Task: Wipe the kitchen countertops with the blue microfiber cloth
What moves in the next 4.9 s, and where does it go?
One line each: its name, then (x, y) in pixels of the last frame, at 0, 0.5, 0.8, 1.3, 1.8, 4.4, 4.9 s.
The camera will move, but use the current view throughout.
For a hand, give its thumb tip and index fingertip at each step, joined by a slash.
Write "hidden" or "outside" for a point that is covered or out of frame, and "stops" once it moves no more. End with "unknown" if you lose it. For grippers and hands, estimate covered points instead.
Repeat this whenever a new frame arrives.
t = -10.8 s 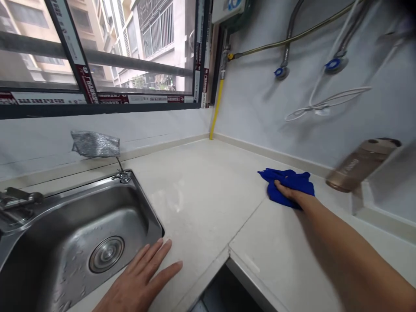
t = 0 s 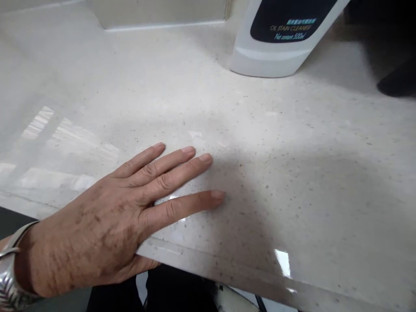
blue microfiber cloth: hidden hidden hidden (213, 212) (216, 221) hidden (146, 207)
left hand: (177, 259)/(217, 199) (180, 262)/(213, 194) (182, 256)/(224, 199) (173, 249)/(207, 199) outside outside outside

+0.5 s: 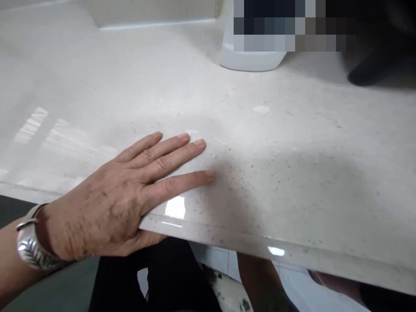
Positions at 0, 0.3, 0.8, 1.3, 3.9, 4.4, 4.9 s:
blue microfiber cloth: hidden hidden (210, 205) (212, 212) hidden (145, 204) (130, 195)
left hand: (178, 237)/(206, 178) (179, 233)/(214, 178) (172, 229)/(200, 181) outside outside outside outside

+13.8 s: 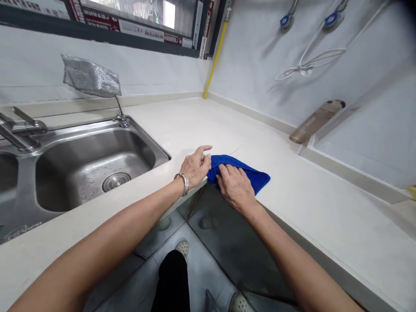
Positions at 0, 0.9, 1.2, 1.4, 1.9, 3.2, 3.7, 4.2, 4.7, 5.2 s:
blue microfiber cloth: (237, 174) (186, 202) (183, 199) (182, 194) (203, 173) (46, 295) outside outside (58, 280) (170, 195)
left hand: (208, 156)/(212, 149) (191, 178)/(197, 180) (192, 204)/(195, 183) (196, 202)/(194, 173) (209, 181)/(213, 158) outside/(44, 257) outside unknown
right hand: (218, 175)/(218, 168) (175, 221)/(169, 192) (273, 209)/(258, 200) (300, 212)/(286, 203) (302, 210)/(290, 200) (296, 208)/(286, 201) (302, 211)/(285, 200) (299, 209)/(286, 200) (300, 206)/(287, 198) (303, 206)/(291, 198)

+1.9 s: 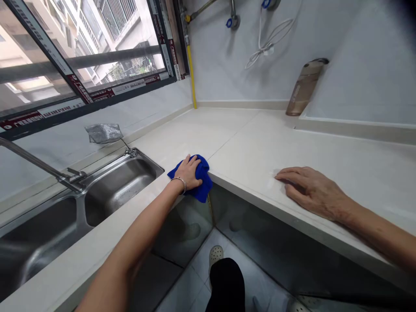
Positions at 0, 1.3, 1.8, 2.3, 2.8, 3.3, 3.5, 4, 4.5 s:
blue microfiber cloth: (194, 176) (95, 275) outside outside (100, 266) (167, 201) (179, 186) (192, 171) (194, 154)
left hand: (200, 182)/(200, 161) (98, 290)/(91, 252) outside outside (112, 260)/(101, 234) (178, 199)/(166, 180) (190, 185)/(178, 170) (200, 162)/(197, 154) (198, 145)/(193, 143)
right hand: (285, 187)/(274, 180) (289, 187)/(279, 182) (291, 188)/(277, 181) (288, 186)/(277, 180) (288, 183)/(277, 178) (289, 182)/(279, 177) (290, 183)/(280, 177) (293, 185)/(283, 179) (292, 182)/(281, 177)

